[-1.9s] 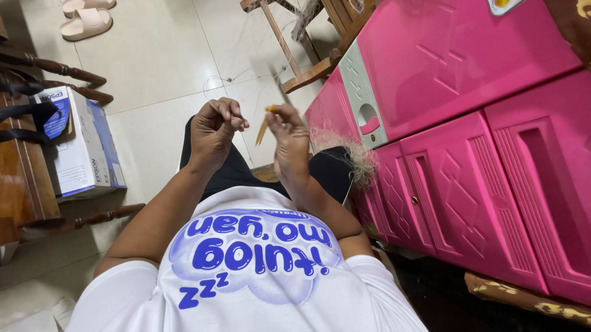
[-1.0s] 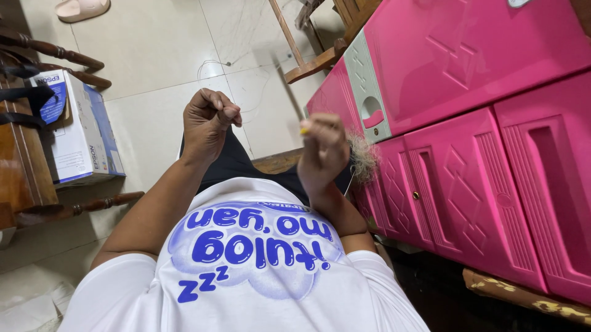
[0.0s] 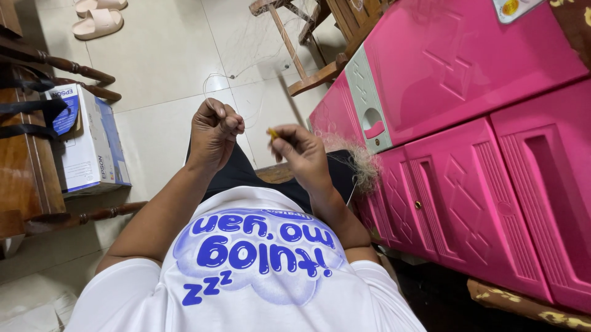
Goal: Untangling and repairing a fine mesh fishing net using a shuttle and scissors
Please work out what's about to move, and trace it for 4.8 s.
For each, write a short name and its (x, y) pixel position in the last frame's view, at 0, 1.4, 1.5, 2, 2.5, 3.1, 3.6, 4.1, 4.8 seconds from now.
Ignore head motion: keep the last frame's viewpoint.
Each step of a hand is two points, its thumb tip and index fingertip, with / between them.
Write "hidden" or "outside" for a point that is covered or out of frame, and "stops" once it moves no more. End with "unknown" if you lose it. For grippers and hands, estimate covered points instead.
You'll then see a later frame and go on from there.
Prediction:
yellow netting shuttle: (272, 134) (258, 175) (259, 179) (291, 135) (282, 152) (282, 149) (266, 163) (262, 161) (272, 152)
fine mesh fishing net: (244, 90) (249, 96) (249, 98) (250, 100) (248, 100) (249, 99) (254, 108) (256, 111) (252, 103)
left hand: (234, 117)/(222, 115) (250, 128)/(235, 130) (249, 129)/(234, 131) (239, 129)/(225, 133) (236, 128)/(225, 133) (223, 127)/(215, 131) (252, 140)/(244, 136) (257, 140)/(246, 136) (246, 127)/(232, 126)
right hand: (273, 141)/(272, 131) (261, 201)/(254, 205) (252, 213)/(251, 216) (291, 141)/(290, 136) (275, 157)/(272, 152) (281, 156)/(276, 152) (264, 169)/(262, 166) (264, 170)/(261, 168) (270, 160)/(269, 155)

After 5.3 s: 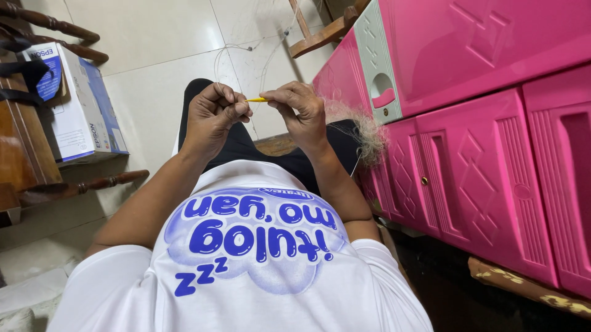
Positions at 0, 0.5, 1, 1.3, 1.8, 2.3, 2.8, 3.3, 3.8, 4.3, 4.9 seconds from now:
yellow netting shuttle: (262, 100) (253, 116) (294, 123) (308, 135) (323, 127) (332, 129) (320, 153) (264, 186) (310, 90) (290, 94) (237, 140)
fine mesh fishing net: (248, 74) (252, 75) (240, 65) (239, 70) (238, 68) (236, 66) (235, 65) (249, 72) stops
left hand: (245, 105)/(233, 101) (254, 108)/(243, 105) (243, 98)/(231, 97) (238, 97)/(226, 97) (235, 96)/(223, 95) (230, 95)/(213, 101) (222, 105)/(195, 100) (259, 115)/(245, 116) (238, 97)/(233, 98) (239, 98)/(239, 99) (244, 97)/(241, 95)
right hand: (267, 100)/(261, 95) (260, 112)/(258, 107) (286, 127)/(286, 111) (290, 129)/(287, 124) (308, 115)/(305, 112) (318, 114)/(316, 111) (301, 143)/(296, 140) (239, 181)/(224, 172) (278, 85)/(278, 74) (269, 93)/(274, 90) (230, 170)/(218, 165)

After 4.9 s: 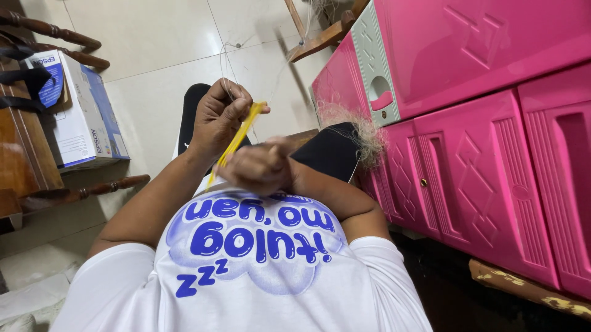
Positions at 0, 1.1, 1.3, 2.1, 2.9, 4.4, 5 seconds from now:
yellow netting shuttle: (236, 141) (330, 135) (332, 150) (278, 102) (267, 115) (313, 161) (281, 153)
fine mesh fishing net: (248, 70) (245, 62) (245, 67) (247, 72) (256, 79) (248, 78) (250, 84)
left hand: (243, 98)/(240, 96) (218, 86)/(218, 86) (233, 99)/(228, 95) (245, 109)/(233, 106) (250, 114)/(242, 109) (231, 113)/(233, 111) (245, 118)/(233, 113)
right hand: (229, 170)/(218, 166) (318, 126)/(310, 126) (305, 145)/(296, 138) (272, 107)/(266, 89) (248, 120)/(247, 114) (281, 139)/(279, 136) (254, 136)/(250, 134)

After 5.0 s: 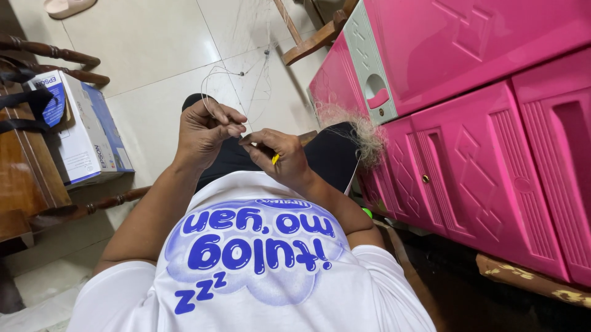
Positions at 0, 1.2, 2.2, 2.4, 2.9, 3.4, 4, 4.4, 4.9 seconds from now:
yellow netting shuttle: (275, 159) (293, 160) (300, 144) (284, 154) (262, 156) (256, 133) (253, 102) (231, 112) (209, 130)
fine mesh fishing net: (240, 92) (232, 83) (162, 95) (150, 94) (144, 97) (172, 88) (185, 97) (191, 97) (206, 91)
left hand: (238, 126)/(225, 122) (235, 127)/(214, 129) (144, 152)/(126, 145) (142, 149)/(127, 142) (106, 156)/(95, 142) (156, 125)/(147, 126) (185, 135)/(177, 133) (188, 142)/(182, 140) (206, 141)/(197, 135)
right hand: (247, 144)/(243, 142) (310, 189)/(301, 182) (306, 154)/(298, 139) (282, 166)/(273, 142) (260, 165)/(247, 146) (252, 143)/(243, 122) (233, 109)/(226, 107) (210, 122)/(209, 116) (192, 141)/(192, 135)

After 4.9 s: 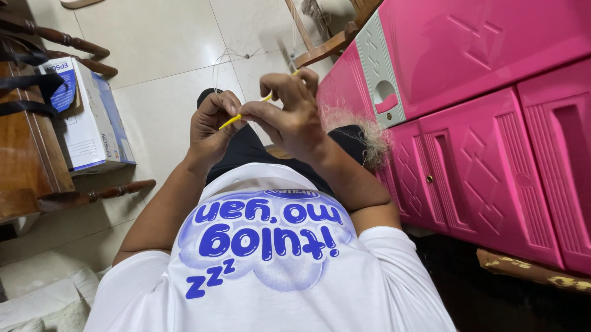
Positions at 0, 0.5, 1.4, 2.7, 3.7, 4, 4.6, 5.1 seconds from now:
yellow netting shuttle: (259, 103) (220, 190) (302, 188) (271, 114) (276, 176) (288, 149) (313, 143) (321, 99)
fine mesh fishing net: (246, 74) (250, 68) (254, 67) (258, 70) (261, 72) (251, 66) (251, 66) (257, 72)
left hand: (241, 121)/(232, 115) (248, 110)/(230, 101) (242, 102)/(235, 105) (250, 101)/(240, 109) (248, 95)/(235, 104) (243, 94)/(230, 100) (239, 94)/(224, 103) (244, 101)/(228, 110)
right hand: (242, 112)/(243, 106) (209, 235)/(203, 225) (294, 233)/(291, 235) (277, 118)/(277, 114) (266, 169)/(262, 154) (272, 141)/(269, 129) (296, 129)/(288, 123) (303, 84)/(298, 81)

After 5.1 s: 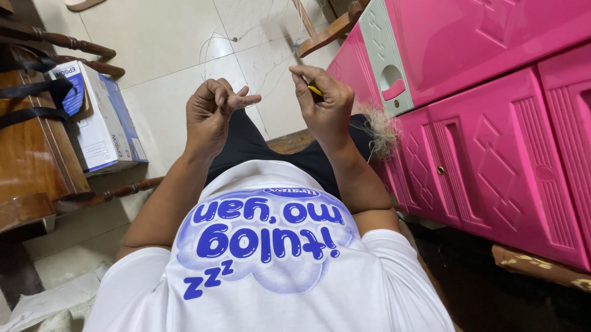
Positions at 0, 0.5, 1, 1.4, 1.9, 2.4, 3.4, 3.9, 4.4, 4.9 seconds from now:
yellow netting shuttle: (315, 90) (317, 107) (312, 128) (312, 133) (319, 130) (303, 138) (291, 149) (260, 184) (261, 180) (265, 152)
fine mesh fishing net: (248, 65) (242, 64) (239, 68) (246, 65) (241, 69) (221, 57) (211, 60) (205, 67) (201, 59) (200, 62)
left hand: (236, 97)/(220, 107) (226, 91)/(206, 101) (220, 96)/(202, 102) (241, 101)/(238, 84) (218, 93)/(221, 100) (209, 91)/(196, 80) (199, 108)/(177, 92) (220, 109)/(189, 99) (206, 103)/(176, 97) (215, 107)/(179, 100)
right hand: (295, 75)/(289, 72) (302, 94)/(295, 92) (293, 113)/(290, 113) (284, 116)/(279, 117) (292, 112)/(291, 112) (279, 127)/(278, 127) (263, 146)/(261, 144) (233, 188)/(209, 166) (240, 190)/(211, 161) (261, 159)/(222, 139)

